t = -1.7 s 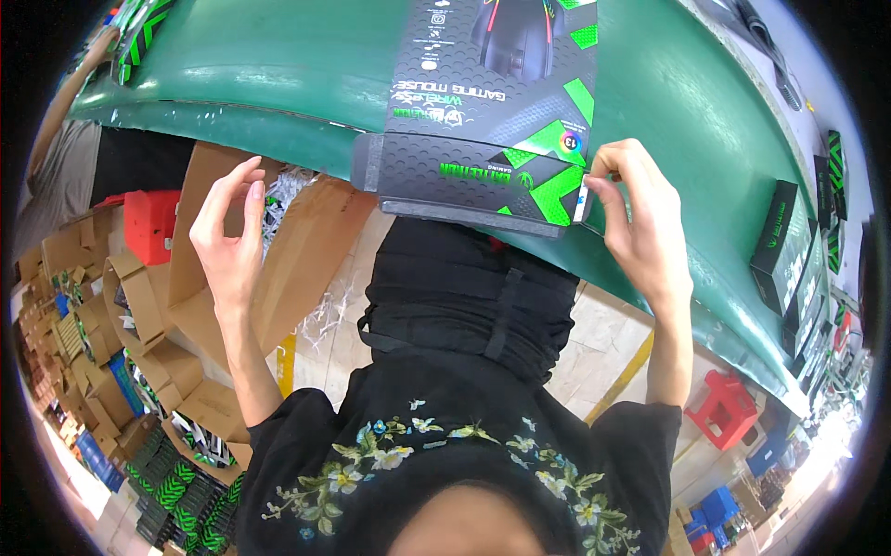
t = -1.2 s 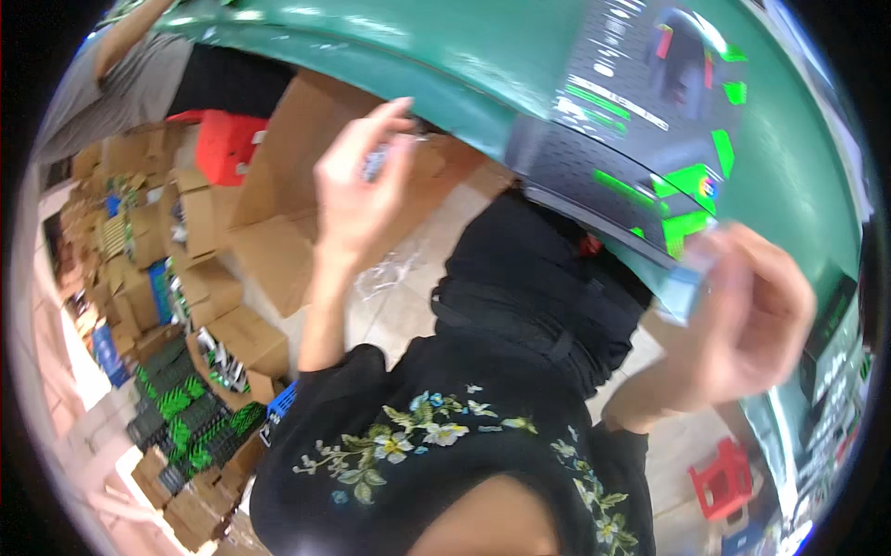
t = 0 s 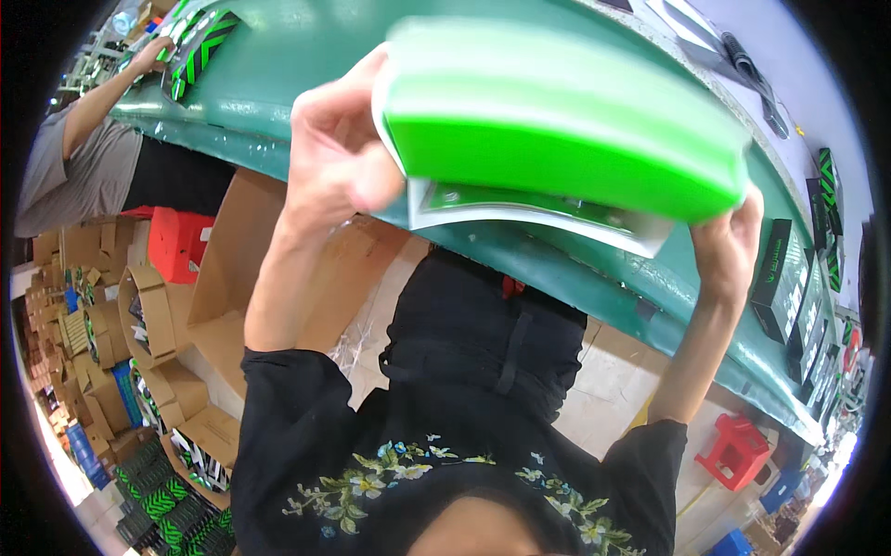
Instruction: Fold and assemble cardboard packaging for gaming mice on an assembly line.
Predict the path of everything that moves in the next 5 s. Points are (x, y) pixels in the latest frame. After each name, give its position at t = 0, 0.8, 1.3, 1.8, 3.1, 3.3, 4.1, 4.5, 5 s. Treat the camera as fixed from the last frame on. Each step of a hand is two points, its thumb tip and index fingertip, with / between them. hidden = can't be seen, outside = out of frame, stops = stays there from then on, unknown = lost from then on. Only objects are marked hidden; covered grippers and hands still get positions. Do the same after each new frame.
black and green gaming mouse box: (557, 146) (543, 129) (558, 145) (594, 140) (695, 204) (696, 204) (711, 195) (703, 203) (719, 200)
left hand: (425, 172)/(432, 98) (401, 77)/(397, 16) (390, 179)/(433, 103) (541, 79)/(578, 32) (726, 258)/(732, 82) (727, 259)/(737, 95) (702, 259)/(737, 127) (675, 257)/(710, 142) (658, 227)/(706, 141)
right hand: (700, 202)/(677, 157) (689, 176)/(668, 99) (723, 225)/(667, 161) (638, 309)/(610, 228) (631, 231)/(641, 157) (620, 228)/(625, 154) (627, 239)/(629, 181) (628, 252)/(622, 211) (733, 111)/(693, 84)

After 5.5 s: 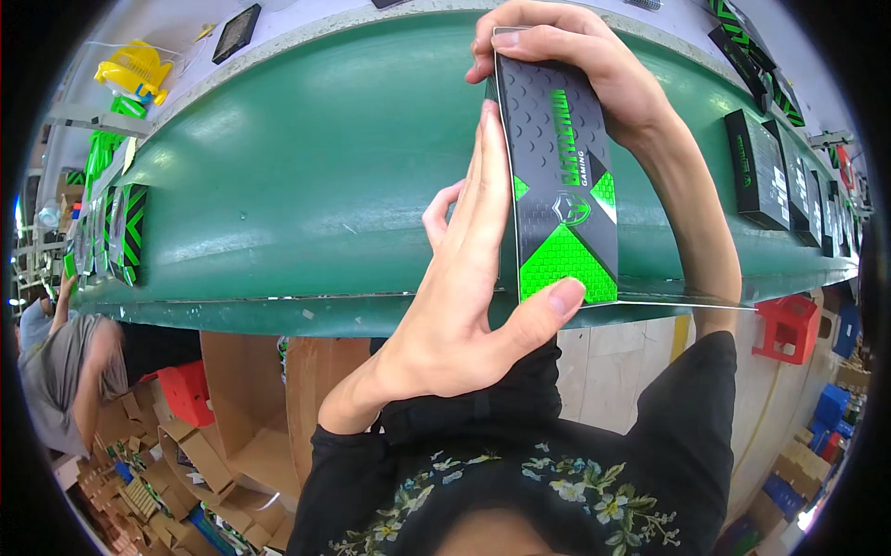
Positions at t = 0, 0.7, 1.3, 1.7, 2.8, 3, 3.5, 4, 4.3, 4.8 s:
black and green gaming mouse box: (554, 174) (584, 178) (538, 196) (729, 120) (715, 174) (699, 165) (695, 197) stops
black and green gaming mouse box: (129, 234) (129, 234) (129, 234) (129, 234) (403, 230) (451, 244) (345, 250) (342, 256) (348, 256) (398, 234)
white adhesive backing strip: hidden hidden hidden hidden (288, 305) (300, 305) (323, 303) (339, 305) (341, 305) (247, 360)
white adhesive backing strip: hidden hidden hidden hidden (427, 265) (468, 253) (481, 252) (498, 250) (500, 249) (523, 249)
left hand: (572, 294)/(486, 119) (604, 284)/(482, 115) (316, 211)/(312, 177) (185, 256)/(155, 246) (409, 316)/(406, 270) (379, 301)/(363, 247) (307, 297)/(304, 288) (330, 296)/(321, 290) (324, 293)/(320, 288) (239, 370)/(233, 365)
right hand: (506, 49)/(475, 51) outside/(463, 40) (542, 50)/(539, 63) (694, 69)/(710, 51) (736, 164)/(755, 164) (727, 149)/(748, 137) (476, 238)/(477, 224) (499, 231)/(507, 221) (509, 232)/(511, 221) (536, 244)/(537, 224)

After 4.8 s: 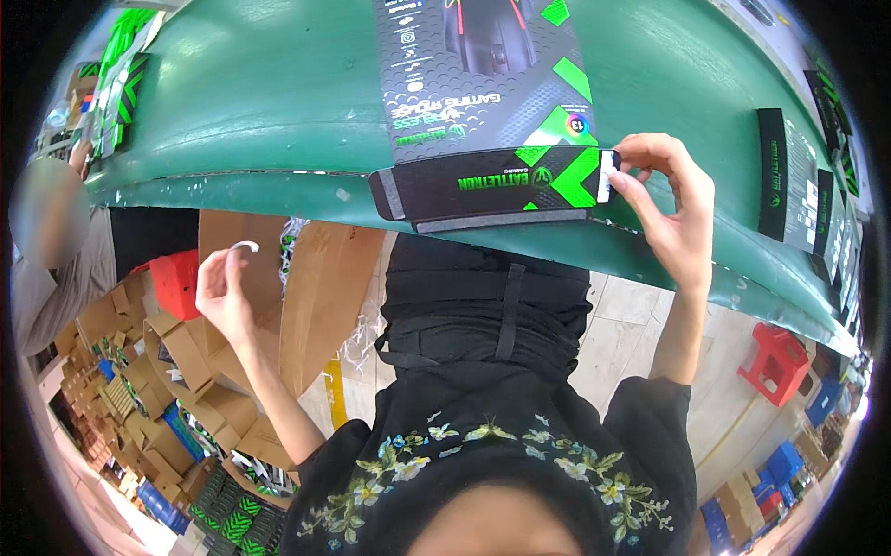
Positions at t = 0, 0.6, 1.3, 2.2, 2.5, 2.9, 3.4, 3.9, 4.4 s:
black and green gaming mouse box: (487, 111) (490, 102) (494, 102) (539, 102) (539, 102) (555, 102) (584, 110) (541, 101) (455, 86)
white adhesive backing strip: (606, 177) (606, 176) (610, 179) (710, 330) (236, 325) hidden hidden hidden hidden
left hand: (236, 258)/(230, 251) (269, 232)/(266, 224) (413, 226)/(393, 190) (430, 222)/(419, 188) (451, 216)/(438, 173) (431, 192)/(460, 156) (487, 190)/(564, 173) (341, 182)/(355, 52) (218, 116)/(203, 28)
right hand: (620, 176)/(628, 155) (617, 170)/(623, 157) (624, 171)/(630, 159) (706, 269)/(717, 264) (328, 359)/(287, 333) (697, 227)/(677, 168) (686, 223)/(681, 153) (748, 185)/(728, 100) (684, 117)/(651, 11)

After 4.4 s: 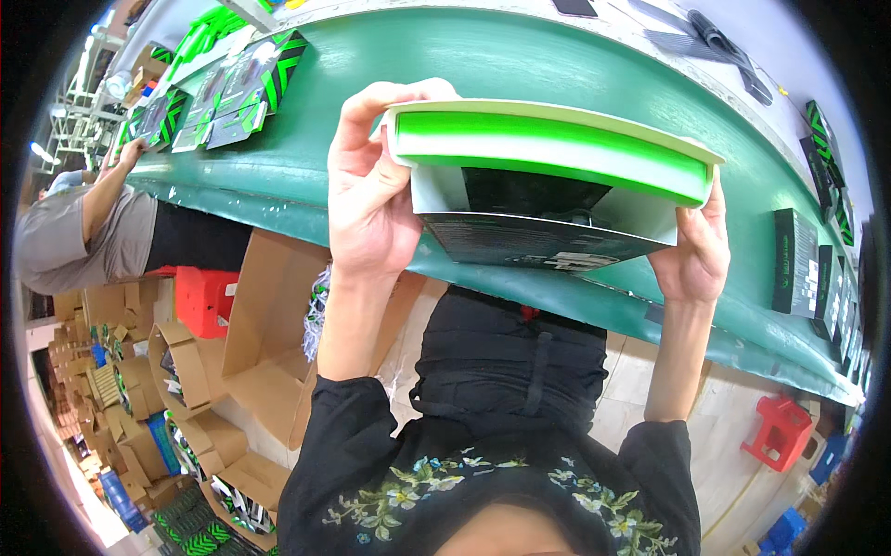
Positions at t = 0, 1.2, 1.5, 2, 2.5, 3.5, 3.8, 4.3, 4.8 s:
black and green gaming mouse box: (550, 181) (557, 205) (561, 207) (573, 209) (577, 227) (598, 190) (748, 238) (786, 257) (786, 257)
black and green gaming mouse box: (258, 88) (258, 88) (258, 88) (258, 88) (258, 88) (258, 88) (258, 88) (347, 82) (523, 166)
white adhesive backing strip: hidden hidden hidden hidden hidden hidden hidden (390, 111) (584, 213)
white adhesive backing strip: hidden hidden hidden hidden hidden hidden hidden (285, 153) (419, 231)
left hand: (403, 153)/(396, 76) (418, 213)/(462, 223) (512, 252)/(472, 224) (559, 257)/(425, 172) (443, 257)/(458, 118) (585, 208)/(483, 86) (342, 158)/(287, 100) (355, 145)/(357, 110) (398, 216)/(392, 180)
right hand: (688, 208)/(673, 131) (653, 272)/(661, 201) (635, 267)/(664, 190) (637, 255)/(675, 213) (688, 310)/(690, 235) (648, 203)/(709, 143) (799, 176)/(819, 161) (627, 151)/(628, 127) (588, 195)/(582, 179)

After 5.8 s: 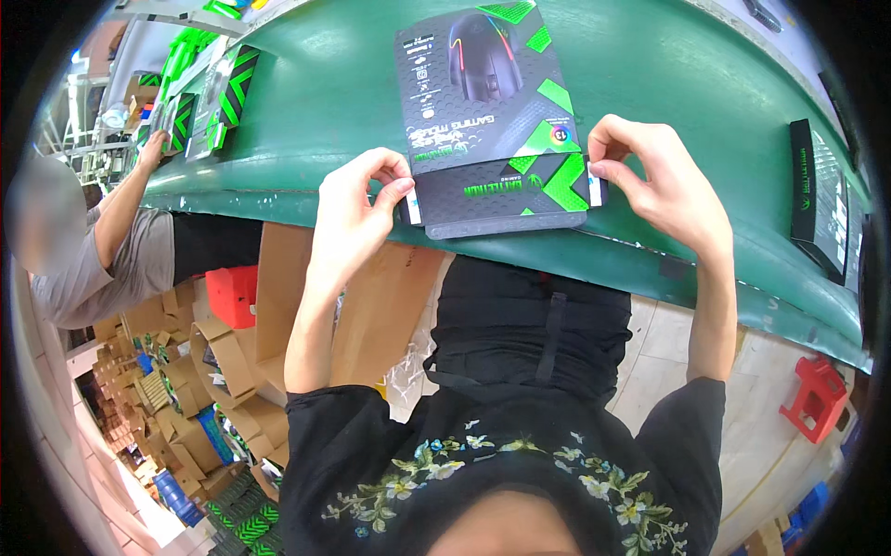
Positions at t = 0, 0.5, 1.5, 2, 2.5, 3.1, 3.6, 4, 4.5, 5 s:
black and green gaming mouse box: (490, 118) (481, 134) (518, 125) (534, 122) (488, 88) (444, 36) (463, 51) (484, 61) (494, 63) (517, 60)
white adhesive backing strip: (594, 186) (525, 400) hidden hidden hidden hidden hidden hidden hidden hidden
left hand: (414, 187)/(407, 181) (409, 190)/(405, 183) (390, 212)/(379, 177) (451, 209)/(490, 177) (316, 117)/(351, 74) (282, 53)/(301, 18) (338, 75)/(326, 67) (402, 119)/(377, 77) (432, 85)/(386, 43) (389, 99)/(414, 38)
right hand: (604, 167)/(608, 159) (526, 370)/(517, 362) (687, 206)/(669, 155) (656, 215)/(614, 149) (669, 103)/(628, 56) outside (644, 36)/outside (633, 92)/(585, 24) (613, 68)/(572, 4) (661, 51)/outside

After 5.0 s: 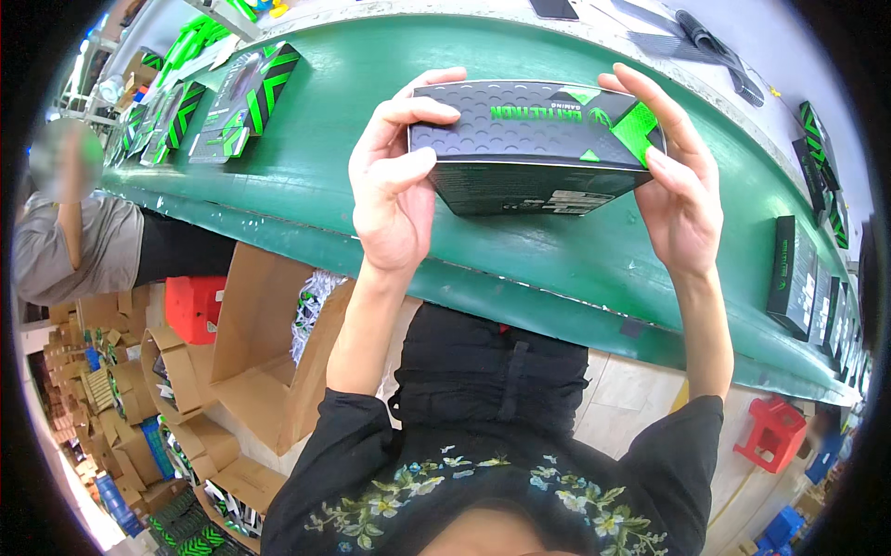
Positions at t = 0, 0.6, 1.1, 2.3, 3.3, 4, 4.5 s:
black and green gaming mouse box: (533, 143) (576, 168) (748, 207) stops
black and green gaming mouse box: (244, 101) (244, 101) (247, 97) (482, 185) (487, 185) (520, 191) (520, 191)
white adhesive backing strip: hidden hidden hidden (577, 245) (579, 252) (302, 311) hidden
left hand: (416, 161)/(445, 102) (552, 145)/(484, 55) (252, 157)/(238, 122) (398, 255)/(390, 240) (402, 245)/(394, 239) (256, 309)/(256, 302) (354, 278)/(353, 245)
right hand: (659, 156)/(616, 77) (642, 139)/(659, 67) (778, 130)/(781, 95) (577, 224)/(586, 219) (581, 231)/(588, 223) (320, 316)/(300, 292) (654, 280)/(651, 237)

